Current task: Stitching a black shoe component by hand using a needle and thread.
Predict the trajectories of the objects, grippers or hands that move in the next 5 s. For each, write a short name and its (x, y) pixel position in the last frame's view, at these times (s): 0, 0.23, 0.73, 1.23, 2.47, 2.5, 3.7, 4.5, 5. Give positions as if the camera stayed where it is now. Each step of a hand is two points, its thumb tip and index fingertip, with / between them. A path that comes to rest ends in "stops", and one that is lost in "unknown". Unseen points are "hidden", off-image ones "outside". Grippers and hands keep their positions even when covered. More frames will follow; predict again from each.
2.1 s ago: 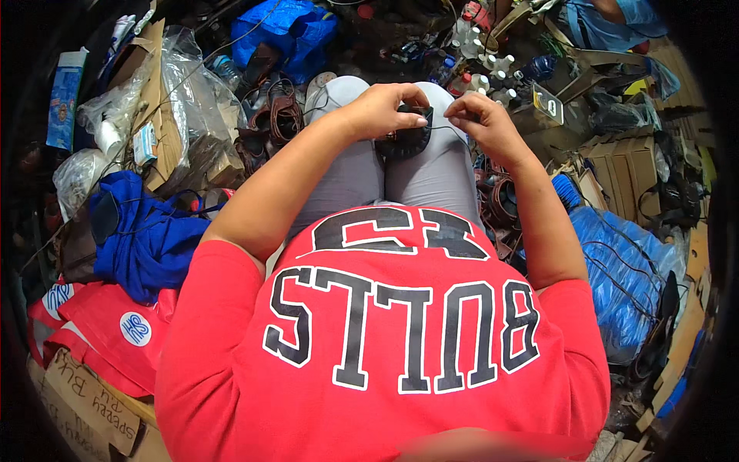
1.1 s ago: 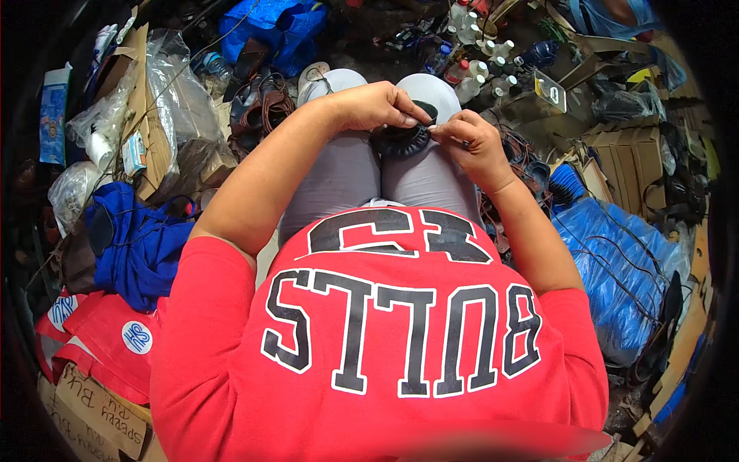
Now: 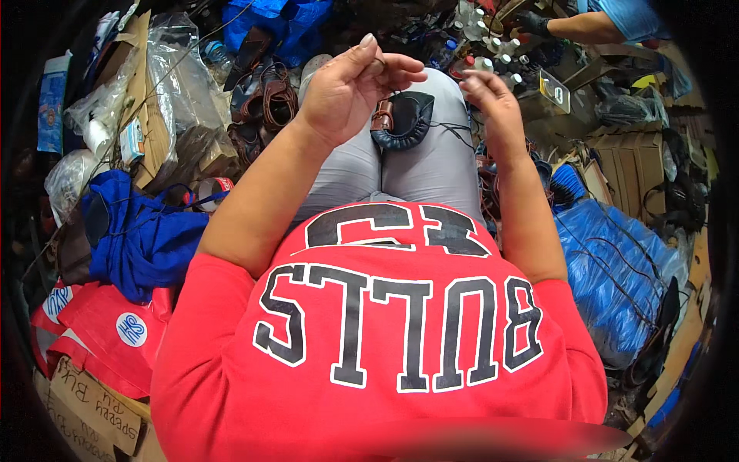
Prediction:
black and brown leather shoe upper: (404, 120) (404, 120) (404, 120) (415, 123) (415, 124) (415, 124) (416, 118) stops
needle with black thread: (379, 60) (371, 58) (344, 67) hidden hidden hidden hidden hidden hidden
needle with black thread: hidden hidden hidden hidden (450, 133) (449, 134) (447, 119) (434, 113) (432, 116)
left hand: (356, 39)/(376, 71) (356, 36)/(355, 76) (329, 39)/(333, 70) (397, 156)/(400, 135) (440, 109)/(440, 99) (439, 110)/(437, 100) (431, 114)/(447, 109) (387, 107)/(399, 92) (326, 95)/(356, 80)
right hand: (482, 85)/(471, 79) (451, 113)/(453, 105) (518, 113)/(508, 133) (429, 113)/(446, 107) (457, 139)/(473, 153) (458, 140)/(474, 154) (467, 129)/(460, 121) (457, 130)/(450, 114) (453, 144)/(442, 124)

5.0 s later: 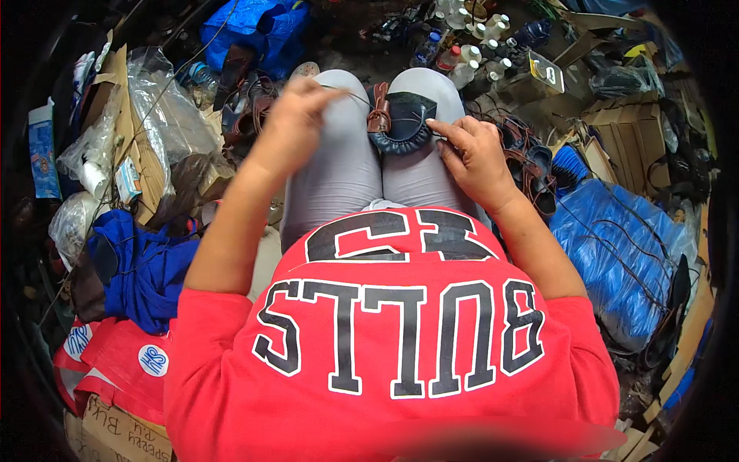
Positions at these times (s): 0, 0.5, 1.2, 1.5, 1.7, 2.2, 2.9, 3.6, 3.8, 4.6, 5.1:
black and brown leather shoe upper: (404, 122) (407, 124) (409, 126) (406, 124) (407, 121) (410, 128) (418, 129) (403, 120) stops
needle with black thread: hidden (413, 119) (420, 120) (413, 116) (414, 118) (428, 117) (489, 98) (519, 111) (466, 74) hidden hidden
left hand: (310, 111)/(338, 92) (392, 124)/(408, 112) (403, 123)/(415, 115) (393, 124)/(405, 113) (403, 127)/(410, 113) (410, 120)/(406, 114) (412, 123)/(415, 116) (262, 101)/(266, 98) (318, 50)/(337, 64) (268, 124)/(274, 99) (279, 100)/(282, 89)
right hand: (445, 146)/(432, 127) (453, 128)/(435, 121) (457, 132)/(434, 121) (445, 135)/(431, 119) (439, 130)/(428, 115) (440, 122)/(445, 121) (486, 96)/(488, 93) (521, 109)/(518, 113) (525, 46)/(502, 50) (538, 147)/(535, 120) (506, 115)/(495, 111)

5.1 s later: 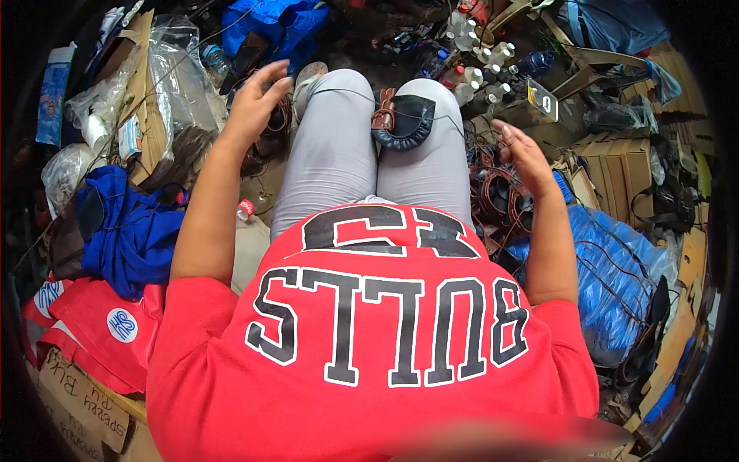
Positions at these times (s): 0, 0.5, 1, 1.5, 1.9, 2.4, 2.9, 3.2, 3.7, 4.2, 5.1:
needle with black thread: hidden (447, 115) (438, 123) (429, 127) (423, 124) (401, 129) (332, 42) (335, 38) (322, 61) hidden hidden
left hand: (294, 84)/(298, 75) (422, 122)/(423, 113) (425, 121)/(428, 118) (419, 129)/(430, 125) (414, 124)/(426, 118) (380, 139)/(382, 121) (312, 20)/(323, 55) (317, 13)/(319, 45) (324, 18)/(308, 47) (374, 80)/(382, 75) (423, 118)/(433, 115)
right hand: (500, 129)/(490, 126) (459, 116)/(451, 109) (453, 128)/(446, 119) (447, 140)/(441, 133) (440, 133)/(435, 132) (481, 144)/(479, 148) (541, 204)/(543, 200) (598, 217)/(588, 209) (526, 232)/(534, 242) (531, 145)/(528, 133) (460, 140)/(451, 127)

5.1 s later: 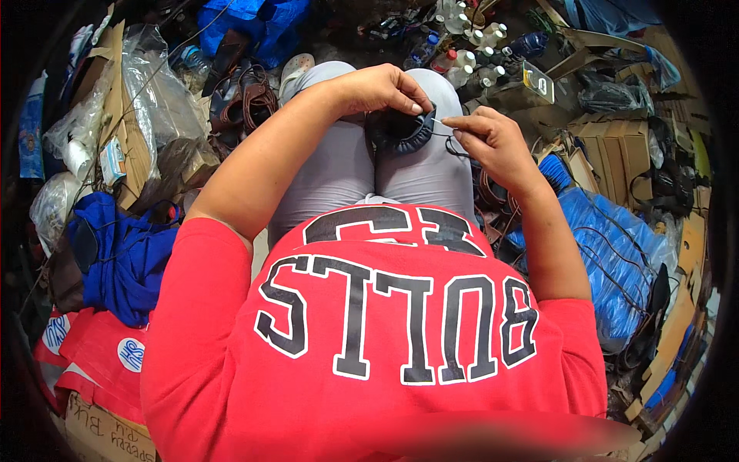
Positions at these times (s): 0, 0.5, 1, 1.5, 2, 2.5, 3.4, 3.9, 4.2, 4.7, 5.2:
needle with black thread: hidden hidden hidden (393, 130) (413, 122) (420, 121) (441, 117) (487, 111) (470, 105) hidden hidden
needle with black thread: (438, 120) (430, 121) (426, 119) (422, 122) (423, 120) (424, 120) (408, 118) hidden hidden hidden hidden
left hand: (420, 115)/(430, 110) (421, 115)/(430, 111) (419, 117)/(429, 111) (372, 125)/(382, 121) (389, 125)/(405, 115) (400, 121)/(414, 116) (390, 117)/(390, 114) (410, 122)/(413, 117) (408, 122)/(411, 117) (302, 113)/(302, 111) (354, 144)/(358, 145)
right hand: (461, 137)/(450, 123) (447, 135)/(441, 127) (441, 131)/(434, 123) (442, 150)/(431, 130) (457, 137)/(432, 124) (447, 135)/(429, 123) (447, 120)/(451, 121) (489, 118)/(491, 120) (475, 107)/(477, 97) (486, 127)/(486, 129) (449, 139)/(439, 135)

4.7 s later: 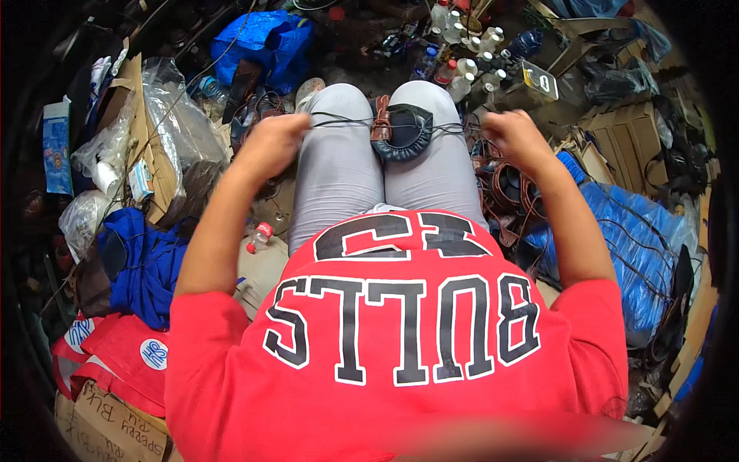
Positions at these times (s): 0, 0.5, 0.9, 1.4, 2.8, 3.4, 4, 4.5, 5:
needle with black thread: hidden hidden hidden (444, 129) (424, 135) (400, 130) (348, 86) hidden hidden
left hand: (310, 132)/(310, 130) (354, 153)/(358, 155) (54, 168)/(50, 166) (359, 127)/(351, 134) (414, 136)/(425, 128) (382, 135)/(378, 123) (342, 62)/(336, 95) (377, 155)/(386, 137) (397, 165)/(392, 145)
right hand: (485, 127)/(485, 130) (445, 142)/(437, 139) (626, 184)/(628, 177) (455, 134)/(460, 144) (446, 142)/(433, 135) (446, 130)/(438, 122) (505, 105)/(503, 139) (445, 104)/(437, 87) (434, 134)/(445, 139)

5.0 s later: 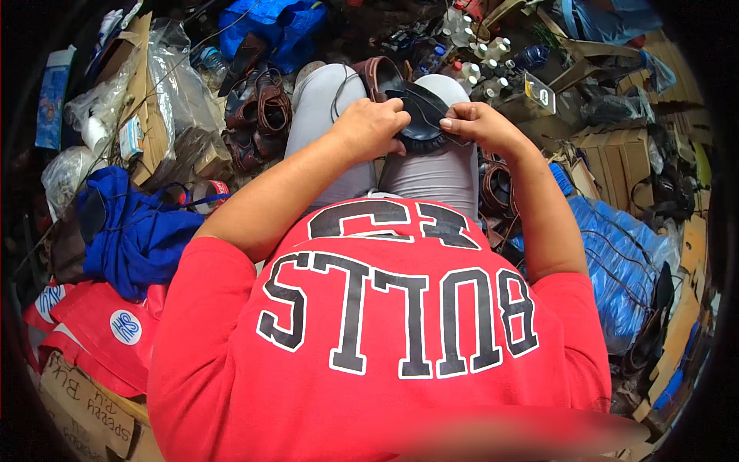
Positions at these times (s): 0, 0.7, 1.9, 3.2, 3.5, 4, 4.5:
black and brown leather shoe upper: (417, 117) (407, 129) (408, 126) (409, 125) (410, 120) (412, 122) (413, 126)
needle with black thread: hidden hidden hidden hidden (404, 126) (422, 122) (426, 124)
needle with black thread: hidden (453, 140) (439, 128) (430, 121) stops
left hand: (397, 151)/(396, 130) (434, 118)/(431, 111) (422, 120)/(433, 118) (413, 102)/(431, 94) (387, 127)/(399, 117) (401, 123)/(414, 117) (410, 123)/(423, 118)
right hand: (439, 124)/(448, 131) (456, 142)/(471, 154) (455, 140)/(447, 130) (445, 137)/(441, 128) (444, 149)/(436, 131) (459, 139)/(437, 127) (457, 140)/(435, 126)

